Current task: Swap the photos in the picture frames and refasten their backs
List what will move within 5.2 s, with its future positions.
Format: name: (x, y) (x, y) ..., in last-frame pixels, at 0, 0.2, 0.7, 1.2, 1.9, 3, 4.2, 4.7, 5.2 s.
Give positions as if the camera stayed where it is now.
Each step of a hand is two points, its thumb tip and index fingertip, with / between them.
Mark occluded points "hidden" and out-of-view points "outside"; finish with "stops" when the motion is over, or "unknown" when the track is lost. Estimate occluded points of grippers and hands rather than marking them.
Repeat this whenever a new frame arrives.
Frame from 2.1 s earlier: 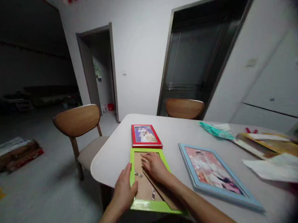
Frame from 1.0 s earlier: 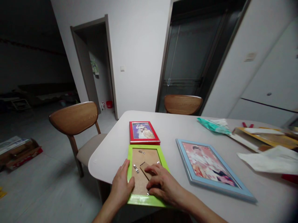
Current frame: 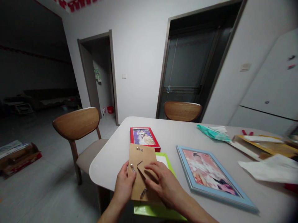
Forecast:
brown backing board with narrow stand: (145, 173) (125, 171) (113, 171) stops
white-backed photo of a woman in a yellow dress: (162, 161) (162, 161) (162, 161) (158, 182) (140, 163) (137, 176) (165, 178) (160, 175) (158, 175)
left hand: (137, 170)/(134, 160) (118, 169)/(117, 161) (103, 167)/(100, 158) (163, 217)/(158, 189) (141, 171)/(137, 154) (127, 209)/(140, 184) (157, 208)/(153, 181) (153, 207)/(153, 184) (150, 198)/(154, 184)
right hand: (148, 178)/(144, 169) (159, 171)/(157, 162) (161, 178)/(154, 176) (171, 173)/(168, 160) (167, 160)/(166, 149) (151, 173)/(148, 163) (172, 167)/(163, 158) (166, 162)/(160, 157) (165, 162)/(164, 163)

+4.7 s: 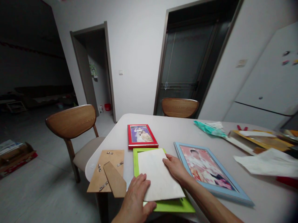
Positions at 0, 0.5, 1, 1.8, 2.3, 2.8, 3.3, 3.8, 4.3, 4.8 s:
lime green picture frame: (157, 178) (157, 178) (157, 178) (157, 178) (157, 178) (152, 175) (150, 174) (153, 173) (153, 174) (154, 177)
brown backing board with narrow stand: (108, 172) (108, 172) (108, 171) (132, 173) (153, 174) stops
left hand: (151, 206)/(151, 183) (148, 197)/(152, 183) (116, 194)/(119, 173) (123, 193)/(123, 175) (148, 198)/(149, 184) (152, 222)/(149, 194) (145, 216)/(147, 200) (151, 214)/(149, 199) (150, 215)/(149, 197) (148, 215)/(148, 196)
right hand: (164, 160)/(158, 154) (163, 160)/(161, 160) (157, 166)/(154, 158) (146, 189)/(138, 175) (167, 188)/(161, 179) (164, 183)/(159, 176) (165, 175)/(161, 169) (165, 170)/(161, 167) (166, 168)/(163, 171) (146, 172)/(142, 174)

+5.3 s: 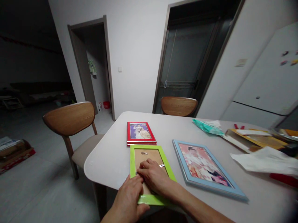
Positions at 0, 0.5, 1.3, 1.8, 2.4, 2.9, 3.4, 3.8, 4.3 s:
lime green picture frame: (151, 173) (149, 173) (149, 173) (151, 173) (172, 163) (209, 156) (206, 161) stops
brown backing board with narrow stand: (150, 170) (148, 172) (149, 171) (150, 171) (165, 160) hidden hidden hidden hidden
white-backed photo of a woman in a yellow dress: hidden hidden hidden hidden hidden (204, 155) (203, 160) stops
left hand: (145, 210)/(146, 189) (146, 212)/(146, 193) (146, 211)/(147, 187) (153, 213)/(153, 193) (174, 194)/(163, 181) (195, 172)/(184, 151) (193, 179)/(192, 165) (145, 150)/(143, 141) (137, 152)/(137, 144)
right hand: (141, 175)/(140, 177) (143, 151)/(144, 153) (155, 188)/(150, 192) (161, 184)/(153, 180) (163, 166)/(153, 162) (221, 152)/(215, 145) (220, 158)/(214, 153) (179, 147)/(176, 141) (156, 137)/(155, 136)

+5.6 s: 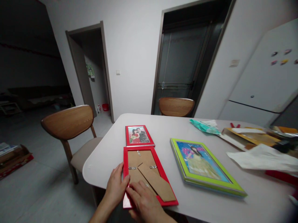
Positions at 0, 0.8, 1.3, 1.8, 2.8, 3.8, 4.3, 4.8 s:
red picture frame: (146, 174) (146, 174) (144, 174) (144, 175) (144, 175) (147, 174) (151, 174) (151, 170)
cream-backed purple wedding photo: hidden hidden hidden hidden hidden (146, 172) (150, 171) (143, 163)
brown backing board with wide stand: (146, 173) (145, 173) (142, 174) (143, 174) (143, 174) (111, 169) (113, 171) (102, 169)
left hand: (127, 175)/(125, 163) (129, 178)/(126, 162) (129, 177)/(127, 162) (129, 178)/(127, 162) (129, 177)/(127, 162) (103, 165)/(105, 165) (110, 170)/(109, 159) (152, 182)/(155, 165)
right hand: (130, 214)/(124, 190) (156, 164)/(153, 165) (131, 164)/(132, 168) (141, 155)/(140, 156) (147, 184)/(143, 178) (159, 166)/(158, 157) (163, 164)/(162, 152) (159, 160)/(160, 147)

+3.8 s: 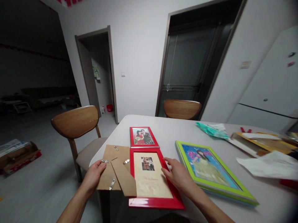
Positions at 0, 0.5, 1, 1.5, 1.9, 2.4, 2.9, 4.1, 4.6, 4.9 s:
cream-backed purple wedding photo: (151, 173) (154, 173) (148, 164) (129, 172) (129, 173) (131, 172) (130, 172) (156, 172) stops
brown backing board with wide stand: (117, 168) (118, 170) (111, 166) stops
left hand: (109, 164)/(110, 164) (115, 169)/(114, 158) (157, 183)/(161, 166) (113, 183)/(110, 171) (113, 185)/(112, 173) (122, 199)/(128, 178) (125, 195)/(131, 180) (146, 195)/(146, 178) (149, 195)/(150, 182) (151, 210)/(149, 182)
right hand: (164, 167)/(163, 159) (168, 166)/(166, 154) (164, 161)/(165, 149) (171, 171)/(168, 159) (169, 172)/(167, 166) (168, 171)/(165, 163) (166, 173)/(162, 164) (163, 164)/(156, 156) (161, 163)/(163, 162) (162, 164)/(164, 159)

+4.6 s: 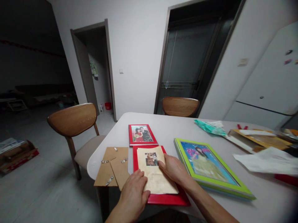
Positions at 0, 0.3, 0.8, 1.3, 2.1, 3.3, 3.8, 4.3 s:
red picture frame: (156, 174) (155, 174) (155, 175) (154, 172) (153, 174) (154, 174) (151, 172) (151, 170)
brown backing board with wide stand: (114, 167) (114, 167) (114, 167) (114, 167) (114, 166) (153, 173) (150, 171) (150, 170)
left hand: (148, 193)/(149, 180) (151, 207)/(148, 179) (149, 214)/(148, 180) (136, 201)/(142, 173) (103, 183)/(107, 172) (147, 192)/(152, 187) (147, 208)/(145, 183) (148, 205)/(144, 183)
right hand: (160, 161)/(162, 160) (161, 162)/(163, 156) (164, 162)/(162, 157) (168, 164)/(165, 156) (129, 171)/(130, 166) (167, 167)/(162, 164) (163, 169)/(158, 163) (163, 166)/(159, 166)

